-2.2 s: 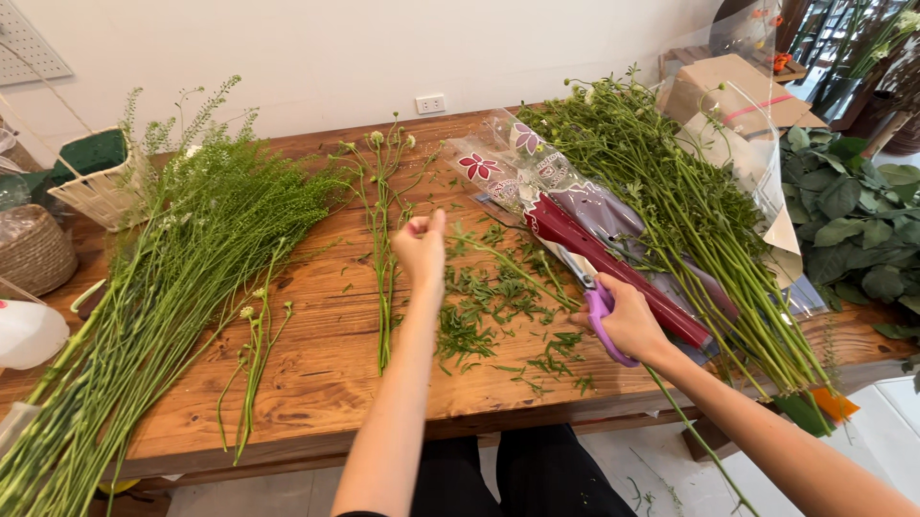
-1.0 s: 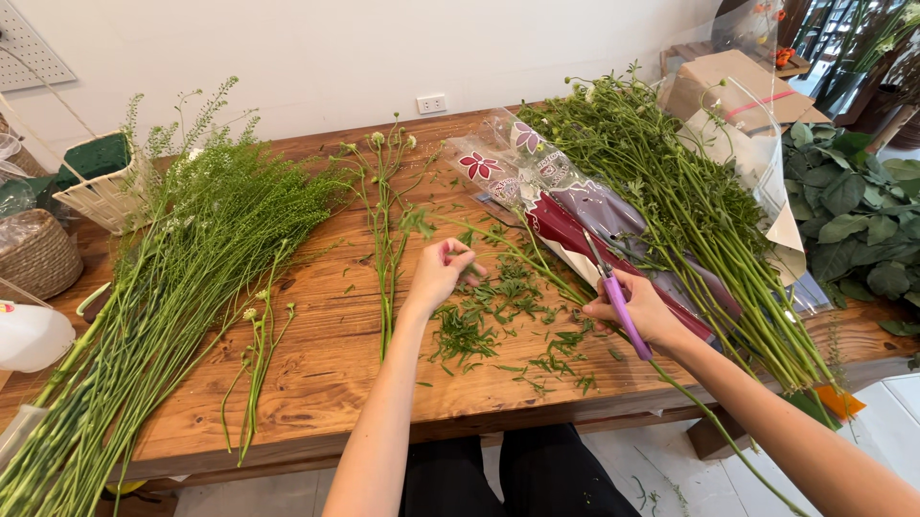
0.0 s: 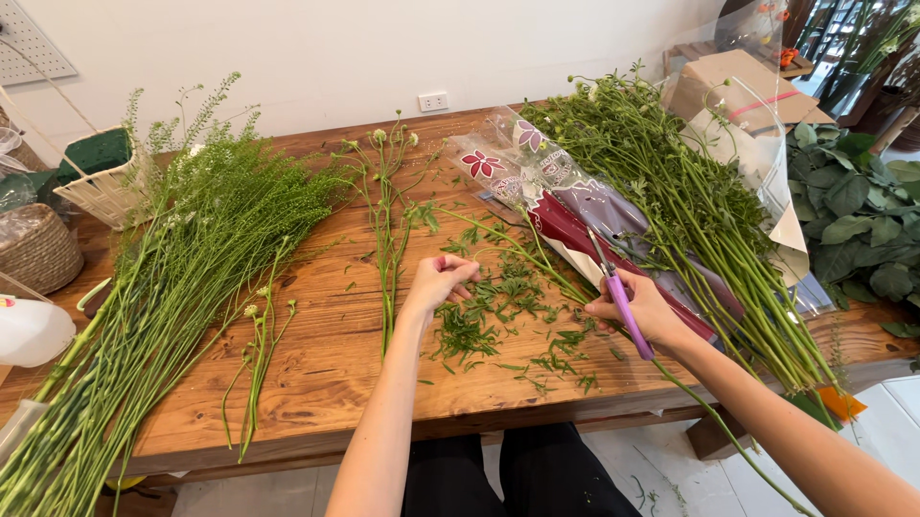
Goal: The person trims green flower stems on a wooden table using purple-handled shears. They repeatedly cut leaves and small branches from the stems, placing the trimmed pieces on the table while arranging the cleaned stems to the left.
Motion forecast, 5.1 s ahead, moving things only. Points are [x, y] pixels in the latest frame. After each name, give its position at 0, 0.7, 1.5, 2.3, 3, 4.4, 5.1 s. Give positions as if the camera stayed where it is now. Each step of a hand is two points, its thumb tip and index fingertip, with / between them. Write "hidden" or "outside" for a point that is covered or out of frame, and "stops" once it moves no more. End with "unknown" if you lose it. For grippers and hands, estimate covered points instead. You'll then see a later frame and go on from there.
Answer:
purple-handled shears: [617, 289] [613, 294] [614, 296] [597, 288] [598, 251] [618, 255] [615, 256]
long green flower stem: [614, 325] [610, 324] [613, 327] [567, 324] [586, 332] [598, 328] [600, 334]
left hand: [479, 266]/[475, 268] [463, 287]/[461, 266] [444, 278]/[448, 274] [490, 243]/[490, 243] [560, 253]/[556, 252] [505, 255]/[512, 251] [528, 258]/[528, 264]
right hand: [587, 309]/[601, 292] [584, 316]/[597, 300] [588, 319]/[599, 302] [570, 310]/[578, 291] [561, 260]/[580, 251] [579, 261]/[599, 255] [577, 265]/[597, 258]

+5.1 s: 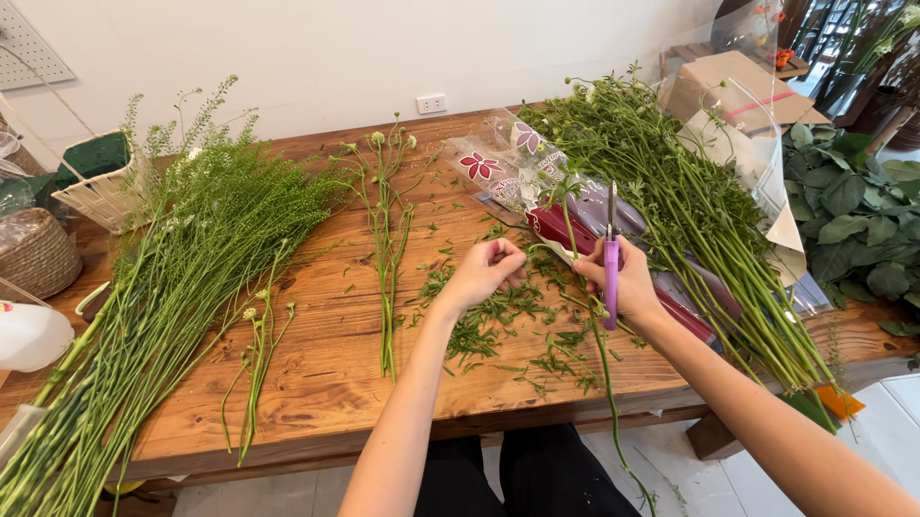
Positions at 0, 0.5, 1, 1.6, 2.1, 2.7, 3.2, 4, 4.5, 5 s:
purple-handled shears: [611, 256] [608, 261] [612, 260] [619, 266] [615, 267] [613, 271] [595, 282] [593, 243] [597, 235] [610, 234]
long green flower stem: [597, 333] [599, 333] [606, 336] [610, 342] [608, 345] [609, 349] [591, 350] [582, 352] [582, 349] [591, 344]
left hand: [524, 258]/[524, 264] [509, 280]/[502, 286] [542, 288]/[522, 272] [498, 242]/[499, 258] [541, 288]/[554, 271] [519, 269]/[519, 281] [530, 266]/[524, 231] [555, 228]/[545, 226] [553, 235]/[545, 236] [503, 229]/[502, 224]
right hand: [573, 264]/[593, 257] [572, 272]/[592, 263] [580, 269]/[600, 261] [584, 279]/[604, 270] [581, 280]/[600, 272] [580, 289]/[598, 280] [562, 303]/[578, 288] [552, 243]/[572, 240] [553, 234]/[575, 233] [567, 235]/[589, 231]

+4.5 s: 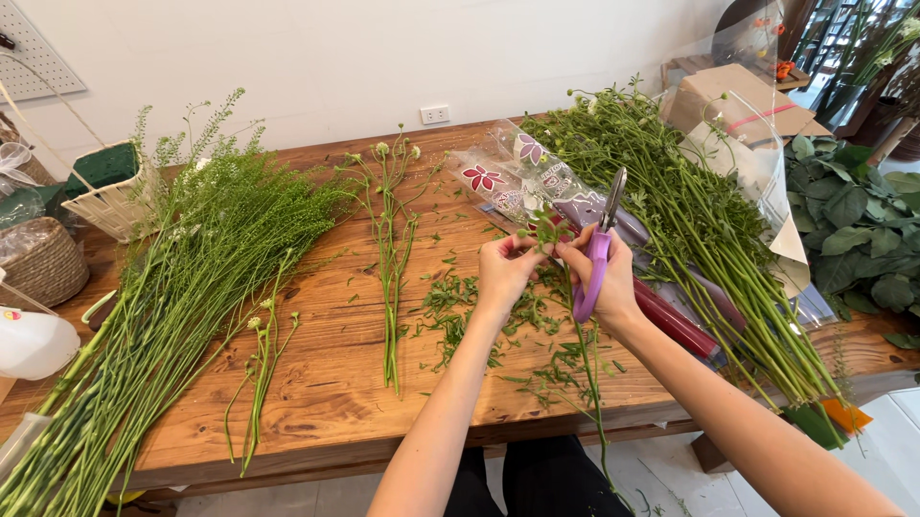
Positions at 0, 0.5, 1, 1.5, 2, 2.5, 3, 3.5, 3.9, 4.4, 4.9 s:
purple-handled shears: [599, 246] [612, 244] [593, 249] [593, 253] [595, 252] [591, 255] [583, 256] [601, 263] [600, 252] [601, 252] [607, 254]
left hand: [555, 246]/[548, 246] [506, 239]/[505, 234] [546, 242]/[548, 246] [556, 250]/[541, 238] [559, 254]/[553, 251] [549, 249]/[558, 252] [558, 247]/[546, 251] [486, 230]/[484, 228] [522, 239]/[525, 236] [553, 257]/[546, 261] [531, 272]/[529, 256]
right hand: [555, 244]/[577, 243] [569, 245]/[591, 242] [554, 253]/[572, 250] [556, 260]/[575, 257] [556, 255]/[579, 255] [557, 264]/[574, 259] [558, 262]/[571, 257] [565, 278]/[581, 271] [563, 258]/[580, 252] [567, 259]/[585, 256] [573, 261]/[591, 255]

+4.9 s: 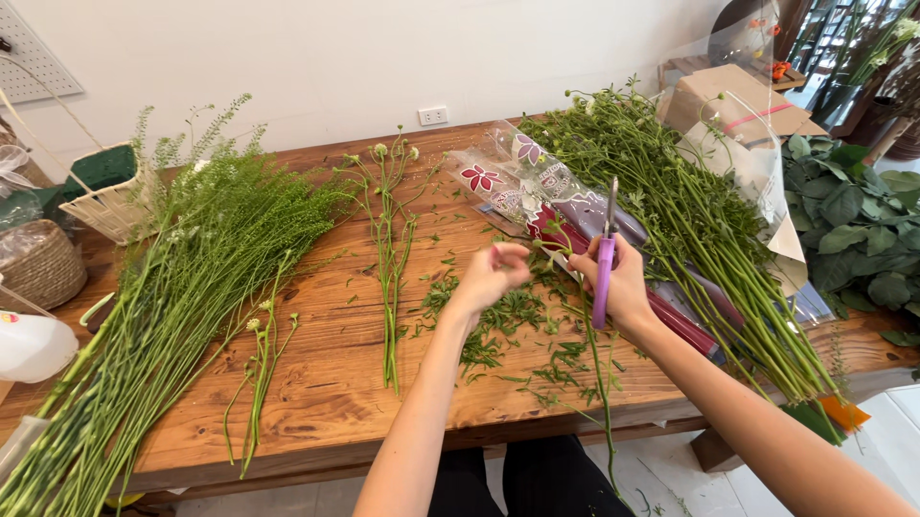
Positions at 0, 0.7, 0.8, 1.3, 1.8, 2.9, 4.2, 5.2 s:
purple-handled shears: [605, 253] [602, 252] [601, 252] [602, 254] [592, 264] [585, 264] [584, 269] [618, 198]
long green flower stem: [597, 360] [596, 361] [595, 362] [595, 361] [592, 362] [590, 364] [587, 368] [606, 335]
left hand: [530, 271]/[527, 255] [560, 268]/[551, 254] [559, 268]/[551, 256] [532, 270]/[538, 260] [523, 241]/[515, 230] [522, 257]/[525, 255] [522, 263]/[534, 240] [618, 381]/[623, 363]
right hand: [571, 259]/[588, 253] [566, 259]/[584, 254] [566, 259]/[585, 254] [566, 262]/[584, 257] [555, 279]/[570, 269] [551, 283]/[565, 272] [551, 290]/[563, 276] [571, 211]/[593, 205]

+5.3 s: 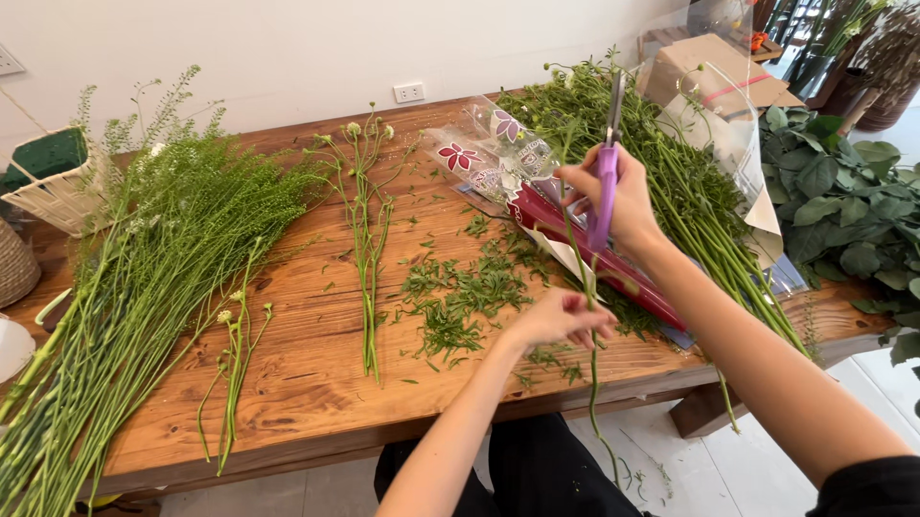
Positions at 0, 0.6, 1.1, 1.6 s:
purple-handled shears: [608, 161] [605, 305] [593, 280] [575, 271]
long green flower stem: [588, 294] [452, 220] [476, 232] [502, 235]
left hand: [608, 320]/[610, 319] [414, 169]/[429, 171] [362, 243]/[385, 244] [513, 228]/[514, 231]
right hand: [560, 172]/[583, 167] [580, 330]/[592, 320] [567, 307]/[577, 294] [543, 297]/[555, 283]

